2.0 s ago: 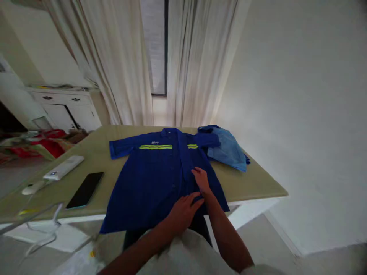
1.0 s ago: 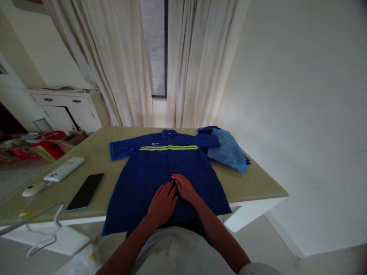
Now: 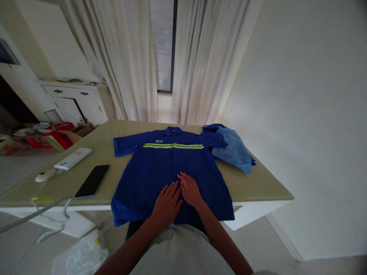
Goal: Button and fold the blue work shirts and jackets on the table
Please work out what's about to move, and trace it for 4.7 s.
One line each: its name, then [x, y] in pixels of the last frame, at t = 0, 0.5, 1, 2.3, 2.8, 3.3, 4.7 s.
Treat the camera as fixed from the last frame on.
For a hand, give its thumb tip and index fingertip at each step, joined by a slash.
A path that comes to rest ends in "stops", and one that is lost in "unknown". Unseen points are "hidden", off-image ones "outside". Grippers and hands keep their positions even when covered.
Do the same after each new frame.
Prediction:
dark blue work shirt with reflective stripe: [173, 170] [173, 170] [174, 158] [177, 168] stops
left hand: [180, 200]/[182, 187] [180, 199]/[182, 186] [180, 176]/[181, 168] [176, 155]/[180, 149] [175, 155]/[177, 153] stops
right hand: [182, 182]/[177, 175] [182, 180]/[177, 174] [182, 165]/[177, 160] [185, 153]/[183, 151] [178, 154]/[180, 154] stops

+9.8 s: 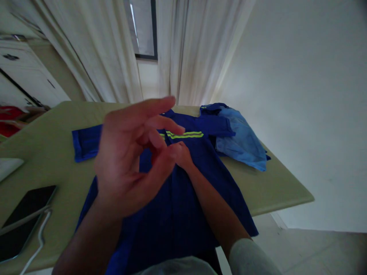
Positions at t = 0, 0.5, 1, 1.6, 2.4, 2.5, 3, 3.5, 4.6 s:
dark blue work shirt with reflective stripe: [175, 177] [167, 174] [169, 174] [168, 168] stops
left hand: [177, 149]/[177, 118] [166, 160]/[169, 159] [170, 163]/[174, 156] [167, 158]/[172, 155] [168, 162]/[170, 160] [169, 163]/[171, 161] [169, 163]/[171, 162] [169, 162]/[174, 158] [169, 162]/[170, 164]
right hand: [171, 152]/[169, 148] [178, 150]/[173, 149] [177, 175]/[174, 173] [172, 165]/[174, 161] [173, 161]/[174, 162] [174, 160]/[175, 161] [175, 158]/[175, 161] [174, 159]/[173, 162] [174, 159]/[173, 163]

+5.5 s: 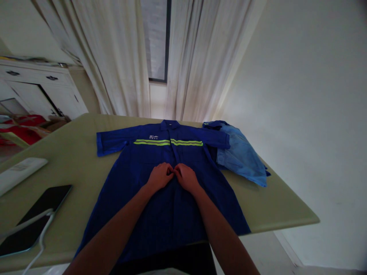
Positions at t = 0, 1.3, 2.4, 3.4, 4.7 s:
dark blue work shirt with reflective stripe: [170, 177] [171, 174] [172, 164] stops
left hand: [172, 172]/[171, 172] [175, 170]/[176, 161] [172, 182]/[174, 175] [174, 179]/[176, 177] [175, 179]/[175, 178]
right hand: [175, 171]/[174, 171] [179, 166]/[175, 162] [177, 169]/[180, 175] [178, 174]/[179, 175] [180, 179]/[178, 178]

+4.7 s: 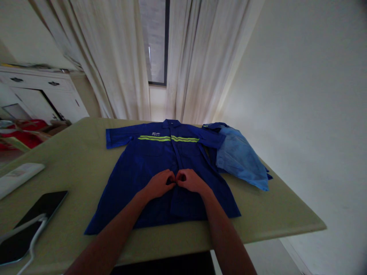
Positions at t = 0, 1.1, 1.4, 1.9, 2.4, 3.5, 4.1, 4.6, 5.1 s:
left hand: [174, 183]/[174, 182] [174, 184]/[173, 187] [172, 184]/[174, 184] [172, 184]/[173, 185] [171, 184]/[171, 181] [174, 185]/[175, 183] [174, 186]/[179, 172] [174, 184]/[174, 182] [177, 205]/[174, 196]
right hand: [178, 183]/[177, 182] [178, 185]/[177, 184] [178, 184]/[176, 183] [178, 184]/[176, 183] [176, 182]/[175, 180] [180, 175]/[180, 169] [183, 171]/[181, 165] [183, 171]/[180, 164] [177, 169]/[181, 165]

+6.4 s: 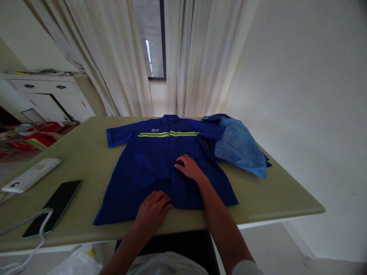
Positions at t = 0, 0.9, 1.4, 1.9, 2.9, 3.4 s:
dark blue work shirt with reflective stripe: [169, 163] [167, 166] [169, 191] [169, 190] [169, 184] [169, 185]
left hand: [169, 204]/[171, 202] [178, 210]/[179, 209] [177, 171]/[179, 165] [178, 170]/[176, 159] [175, 170]/[175, 162] [123, 156]/[114, 152]
right hand: [175, 166]/[175, 162] [173, 167]/[175, 157] [176, 201]/[178, 185] [222, 134]/[222, 135] [190, 152]/[186, 149] [185, 153]/[186, 149]

